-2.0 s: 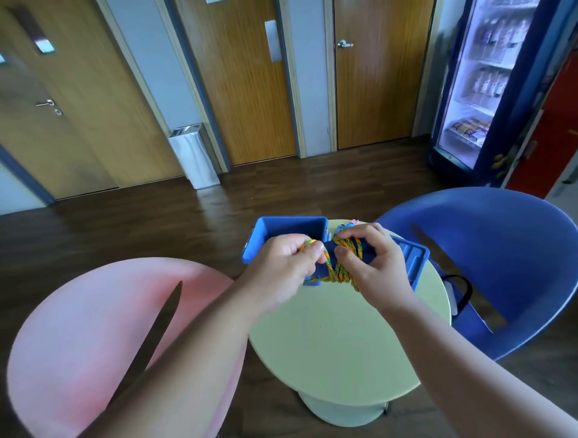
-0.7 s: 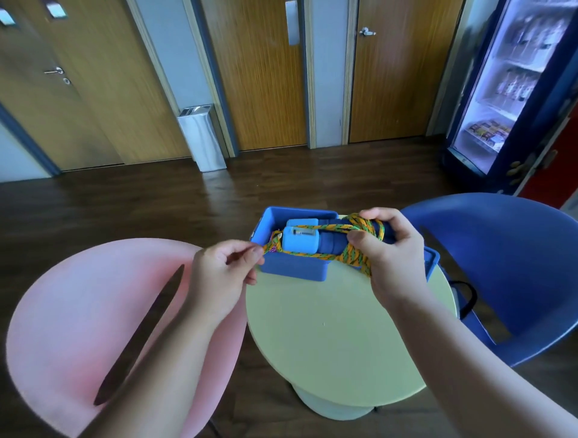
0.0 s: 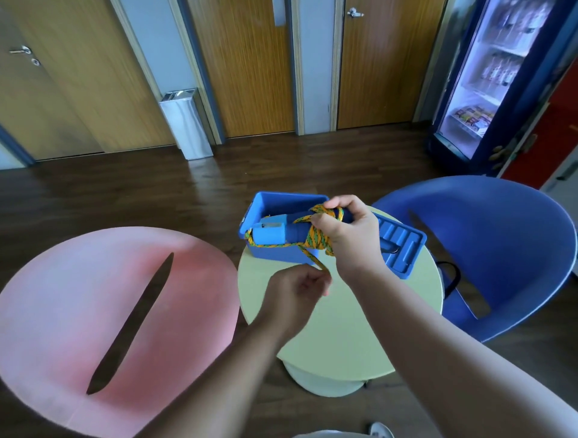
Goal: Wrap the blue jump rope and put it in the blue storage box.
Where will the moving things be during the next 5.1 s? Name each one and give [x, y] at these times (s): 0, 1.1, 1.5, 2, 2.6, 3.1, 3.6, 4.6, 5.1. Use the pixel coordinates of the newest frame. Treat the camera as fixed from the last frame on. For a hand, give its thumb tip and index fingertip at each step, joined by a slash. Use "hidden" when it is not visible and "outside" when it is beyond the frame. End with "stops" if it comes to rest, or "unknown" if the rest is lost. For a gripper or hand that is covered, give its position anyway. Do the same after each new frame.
blue jump rope with yellow multicolored cord: [303, 232] [305, 255] [311, 237] [309, 246] [301, 272] [298, 264] [285, 249] [291, 257] [303, 260]
left hand: [323, 281]/[329, 290] [279, 239]/[273, 233] [275, 223]/[274, 225] [270, 224]/[271, 225] [279, 244]/[286, 246] [262, 243]/[265, 251] [238, 232]/[244, 237] [242, 237]/[250, 243] [257, 236]/[259, 244]
right hand: [312, 220]/[326, 209] [318, 222]/[318, 233] [343, 214]/[334, 225] [346, 216]/[337, 223] [284, 225]/[292, 195] [308, 224]/[316, 235] [358, 227]/[365, 248] [357, 251]/[352, 257] [355, 264]/[363, 280]

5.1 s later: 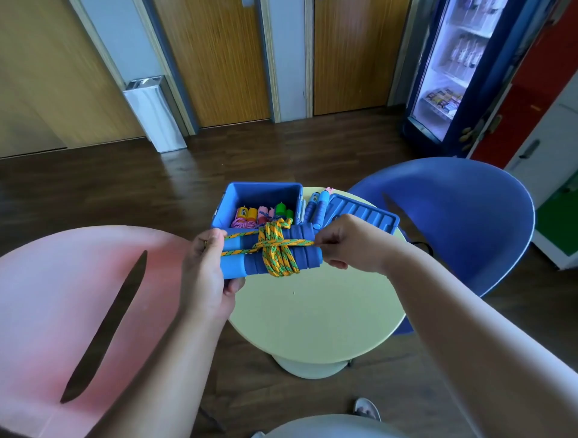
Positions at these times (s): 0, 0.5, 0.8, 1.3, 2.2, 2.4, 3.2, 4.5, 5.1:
blue jump rope with yellow multicolored cord: [270, 250] [293, 228] [298, 231] [301, 237] [307, 246] [313, 248] [322, 256] [322, 262] [316, 245]
left hand: [221, 228]/[224, 236] [253, 226]/[250, 210] [260, 231]/[257, 233] [276, 233]/[271, 228] [292, 254]/[277, 239] [298, 258]/[281, 242] [312, 259]/[292, 246] [292, 247]/[297, 253] [269, 234]/[276, 243]
right hand: [323, 251]/[331, 266] [343, 217]/[320, 209] [340, 216]/[329, 198] [348, 219]/[332, 210] [364, 234]/[370, 242] [366, 248]/[370, 243] [369, 247]/[353, 247] [321, 253]/[327, 240] [314, 243]/[315, 227]

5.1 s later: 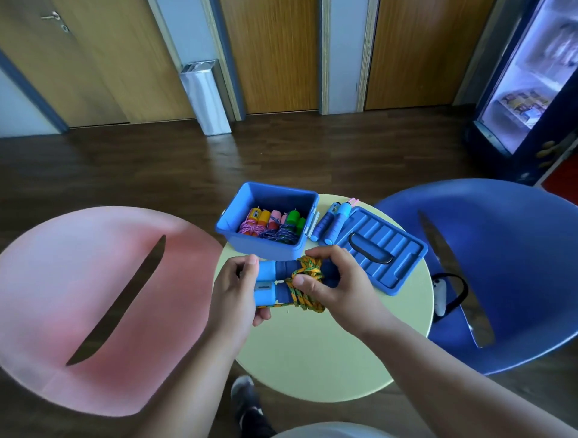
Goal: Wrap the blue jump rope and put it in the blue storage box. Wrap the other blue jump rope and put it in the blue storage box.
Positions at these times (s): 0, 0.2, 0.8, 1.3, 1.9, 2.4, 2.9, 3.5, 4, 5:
blue jump rope with yellow multicolored cord: [294, 283] [286, 272] [268, 214] [257, 222] [260, 227] [255, 229] [253, 232] [249, 219] stops
blue jump rope with pink cord: [331, 222] [331, 222] [331, 222] [331, 222] [331, 222] [331, 222] [331, 222] [331, 222] [333, 219] [345, 211]
left hand: [251, 256]/[259, 268] [258, 237]/[259, 248] [231, 199]/[232, 201] [226, 220]/[230, 206] [224, 221]/[229, 206] [223, 219]/[229, 205] [220, 222]/[226, 208] [272, 190]/[275, 180] [330, 198]/[335, 198] [348, 198]/[355, 193]
right hand: [293, 279]/[304, 258] [274, 284]/[281, 248] [245, 208]/[267, 202] [238, 204]/[250, 210] [247, 220]/[256, 209] [234, 235]/[244, 212] [234, 239]/[241, 216] [311, 214]/[314, 207] [347, 223]/[343, 215] [354, 209]/[358, 204]

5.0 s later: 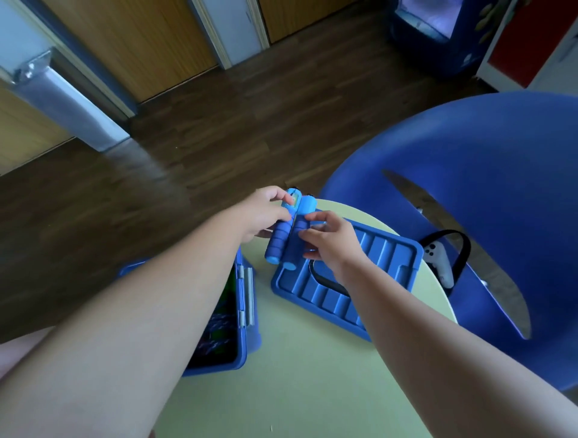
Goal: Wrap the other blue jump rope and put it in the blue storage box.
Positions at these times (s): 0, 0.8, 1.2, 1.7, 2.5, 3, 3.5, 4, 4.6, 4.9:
blue jump rope with pink cord: [291, 231] [512, 273] outside outside outside hidden hidden outside outside outside
left hand: [286, 218]/[293, 206] [549, 332]/outside outside outside outside unknown
right hand: [300, 234]/[304, 222] outside outside outside unknown

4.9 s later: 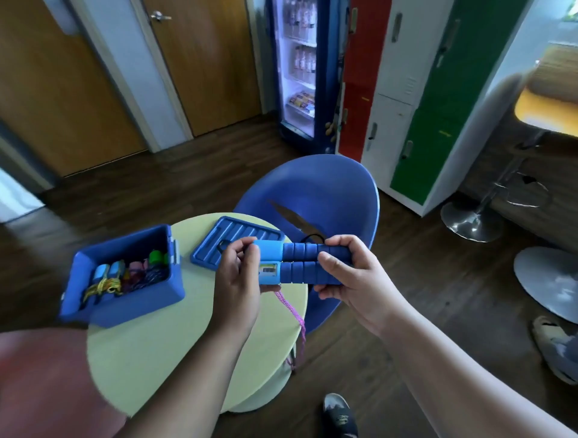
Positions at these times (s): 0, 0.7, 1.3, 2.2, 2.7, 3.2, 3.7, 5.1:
blue jump rope with pink cord: [298, 264] [140, 309] [80, 345] [92, 336] [111, 311] [89, 338] [131, 306] [182, 241]
left hand: [250, 243]/[258, 240] [147, 356]/[142, 353] [119, 384]/[110, 376] [119, 355]/[109, 362] [173, 362]/[183, 382] [84, 268]/[79, 293] [137, 248]/[124, 269] [197, 276]/[204, 283]
right hand: [320, 255]/[325, 248] [159, 318]/[170, 287] [105, 342]/[118, 318] [127, 336]/[128, 308] [145, 311]/[144, 286] [98, 334]/[109, 298] [153, 291]/[153, 272] [193, 223]/[187, 216]

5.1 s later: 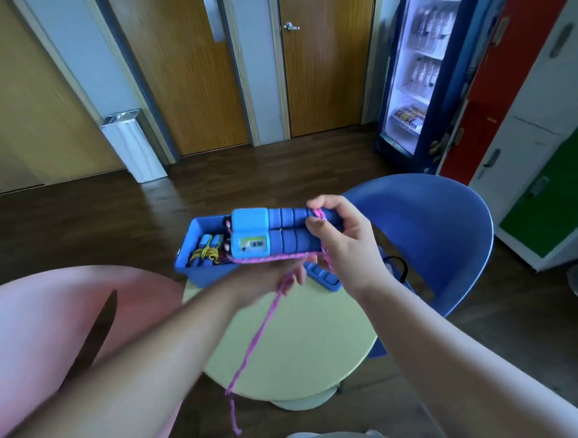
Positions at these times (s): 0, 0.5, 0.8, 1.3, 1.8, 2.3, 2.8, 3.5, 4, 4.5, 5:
blue jump rope with pink cord: [283, 232] [313, 254] [302, 256] [295, 272] [305, 281] [306, 224] [309, 267] [312, 256] [302, 207] [349, 210] [312, 221]
left hand: [280, 266]/[285, 275] [314, 228]/[314, 251] [310, 223]/[311, 243] [317, 232]/[294, 239] [304, 200]/[311, 204] [339, 262]/[349, 281] [304, 200]/[305, 225] [314, 194]/[298, 197] [307, 201]/[322, 202] [339, 198]/[343, 226] [330, 169]/[328, 188]
right hand: [312, 219]/[310, 211] [316, 237]/[312, 232] [303, 261]/[313, 238] [307, 273]/[302, 252] [328, 277]/[327, 261] [327, 220]/[330, 208] [337, 261]/[326, 252] [330, 247]/[325, 233] [347, 199]/[345, 181] [338, 201]/[334, 190] [323, 221]/[335, 196]

